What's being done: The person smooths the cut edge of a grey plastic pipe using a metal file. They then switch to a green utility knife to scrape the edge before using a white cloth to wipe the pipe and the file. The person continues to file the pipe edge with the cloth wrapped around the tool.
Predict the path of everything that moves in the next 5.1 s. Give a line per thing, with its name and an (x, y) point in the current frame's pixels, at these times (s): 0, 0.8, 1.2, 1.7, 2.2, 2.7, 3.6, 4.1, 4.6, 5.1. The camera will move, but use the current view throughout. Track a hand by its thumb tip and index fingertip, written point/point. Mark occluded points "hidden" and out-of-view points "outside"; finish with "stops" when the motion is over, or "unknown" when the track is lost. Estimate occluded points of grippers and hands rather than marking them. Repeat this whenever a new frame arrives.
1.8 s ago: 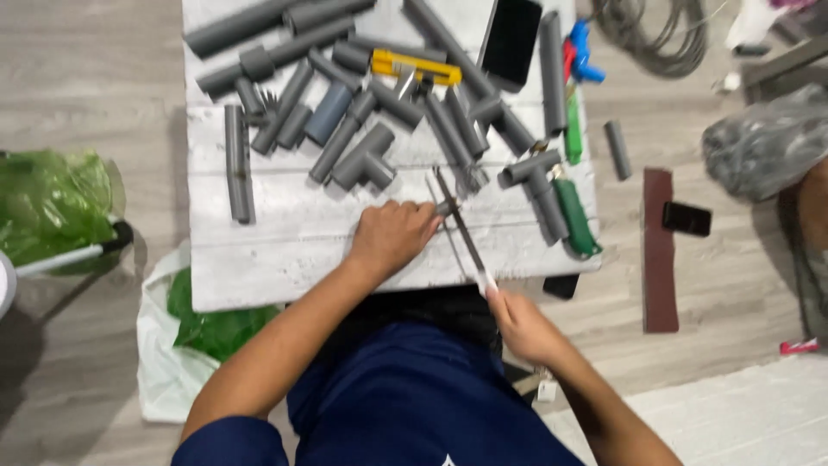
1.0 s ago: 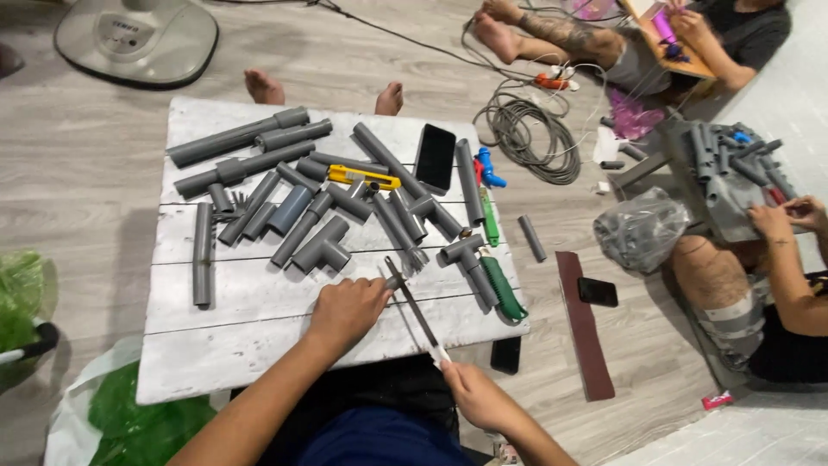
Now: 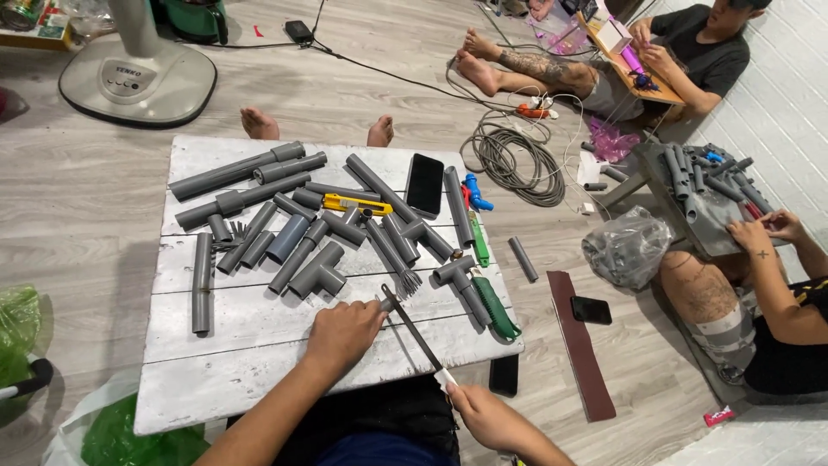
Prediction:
short grey plastic pipe: (382, 307) (384, 305) (384, 304) (385, 298) (387, 297) (391, 297) (391, 306) (382, 326) (386, 318) (380, 313)
thin metal blade with white wrapped handle: (419, 339) (415, 332) (416, 329) (415, 320) (411, 308) (412, 310) (415, 320) (404, 335) (406, 323) (406, 326)
left hand: (383, 313)/(364, 316) (387, 310)/(367, 314) (385, 310)/(366, 312) (387, 305)/(370, 305) (387, 303)/(371, 302) (389, 304)/(373, 304) (391, 313)/(373, 313) (380, 333)/(364, 335) (384, 324)/(369, 326) (380, 320)/(364, 323)
right hand: (449, 386)/(461, 419) (445, 385)/(460, 412) (447, 378)/(463, 408) (444, 368)/(453, 395) (445, 351)/(445, 380) (450, 358)/(439, 375) (454, 362)/(448, 395) (446, 380)/(462, 422) (444, 368)/(460, 409) (452, 370)/(460, 411)

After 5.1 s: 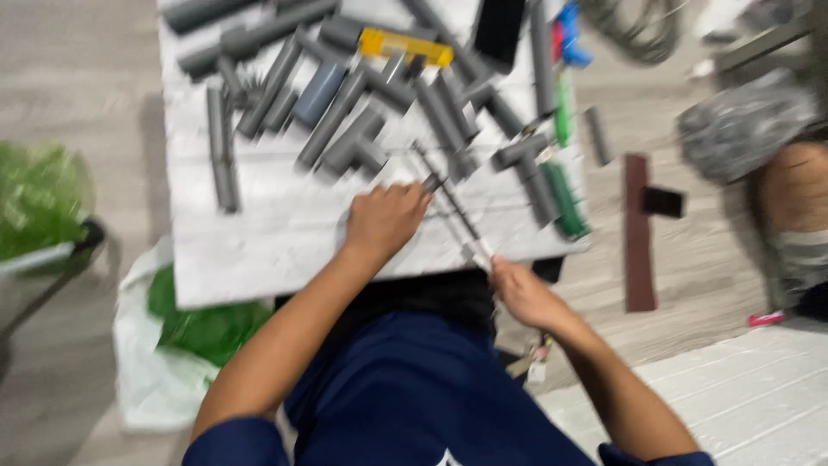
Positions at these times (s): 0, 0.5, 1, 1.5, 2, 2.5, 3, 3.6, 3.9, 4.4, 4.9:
short grey plastic pipe: (426, 188) (442, 184) (439, 184) (441, 181) (446, 174) (437, 176) (433, 197) (432, 207) (435, 201) stops
thin metal blade with white wrapped handle: (454, 206) (468, 203) (467, 202) (471, 199) (471, 194) (470, 210) (480, 191) (461, 212) (457, 201) (456, 196) (458, 203)
left hand: (426, 197)/(407, 197) (440, 190)/(417, 189) (438, 193)/(415, 189) (441, 193)/(419, 186) (442, 189)/(420, 186) (437, 192)/(414, 193) (439, 210)/(427, 197) (430, 219)/(420, 202) (428, 216)/(420, 202) (437, 200)/(412, 199) (437, 201)/(413, 202)
right hand: (498, 260)/(500, 300) (507, 255)/(505, 288) (505, 256)/(503, 289) (509, 257)/(506, 286) (508, 257)/(502, 283) (500, 261)/(495, 281) (514, 259)/(503, 301) (499, 270)/(500, 306) (498, 271)/(489, 287) (500, 257)/(496, 291) (503, 265)/(488, 283)

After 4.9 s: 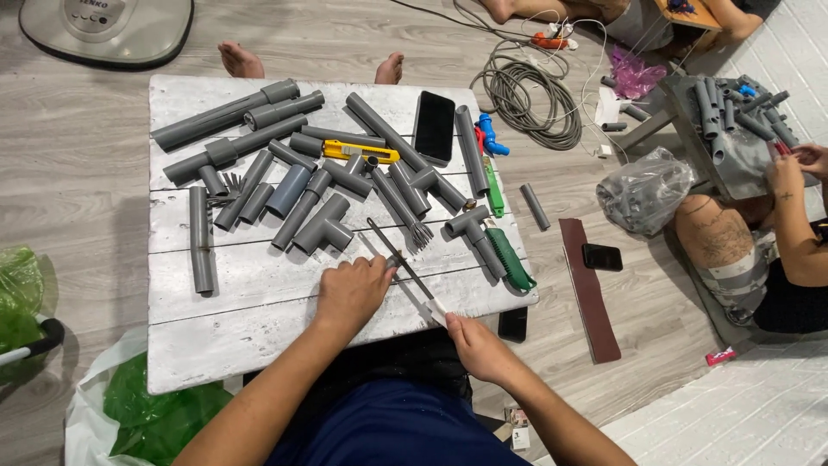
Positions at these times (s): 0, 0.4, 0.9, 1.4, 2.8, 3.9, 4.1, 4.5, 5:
short grey plastic pipe: (388, 264) (392, 263) (390, 261) (389, 269) (392, 280) stops
thin metal blade with white wrapped handle: (408, 268) (406, 263) (408, 266) (403, 269) (410, 288) (415, 295) (414, 288) (411, 286) (408, 281)
left hand: (389, 269)/(369, 273) (393, 268)/(370, 272) (390, 269)/(370, 273) (388, 275)/(370, 277) (390, 284)/(371, 288) stops
right hand: (453, 317)/(444, 337) (445, 310)/(450, 342) (452, 316)/(442, 335) (445, 321)/(443, 345) (449, 340)/(453, 373) (451, 351)/(460, 384) (450, 341)/(457, 377) (445, 342)/(455, 382) (442, 336)/(453, 369)

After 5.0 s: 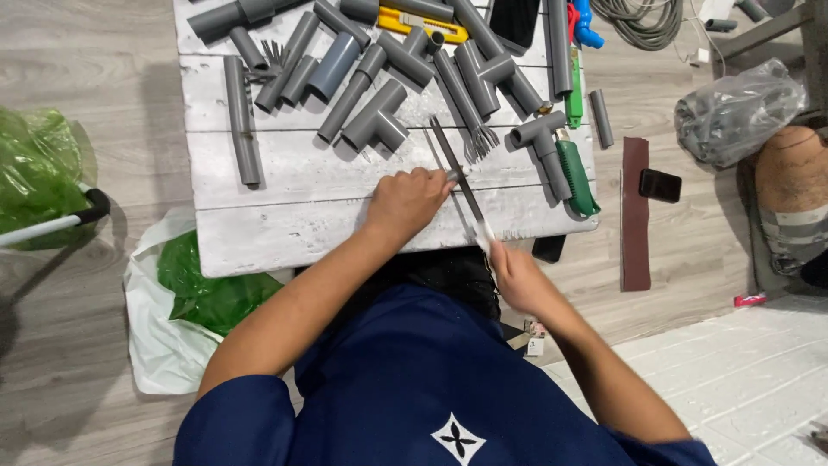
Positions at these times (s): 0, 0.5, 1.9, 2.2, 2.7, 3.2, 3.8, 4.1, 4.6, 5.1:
short grey plastic pipe: (449, 177) (438, 153) (452, 144) (449, 140) (460, 147) (463, 149) (439, 150) (435, 157) stops
thin metal blade with white wrapped handle: (463, 181) (461, 174) (472, 165) (475, 177) (479, 159) (481, 168) (456, 168) (454, 181) (452, 168) (456, 185)
left hand: (447, 181)/(425, 183) (437, 156)/(416, 160) (450, 149)/(426, 148) (450, 145)/(424, 143) (458, 149)/(437, 153) (459, 153)/(436, 153) (442, 153)/(418, 157) (437, 159)/(412, 164) stops
right hand: (492, 245)/(495, 279) (500, 232)/(492, 265) (496, 230)/(493, 266) (501, 244)/(498, 274) (510, 226)/(495, 255) (508, 231)/(508, 267) (489, 230)/(473, 255) (488, 241)/(476, 270) (488, 227)/(472, 254) (495, 246)/(478, 269)

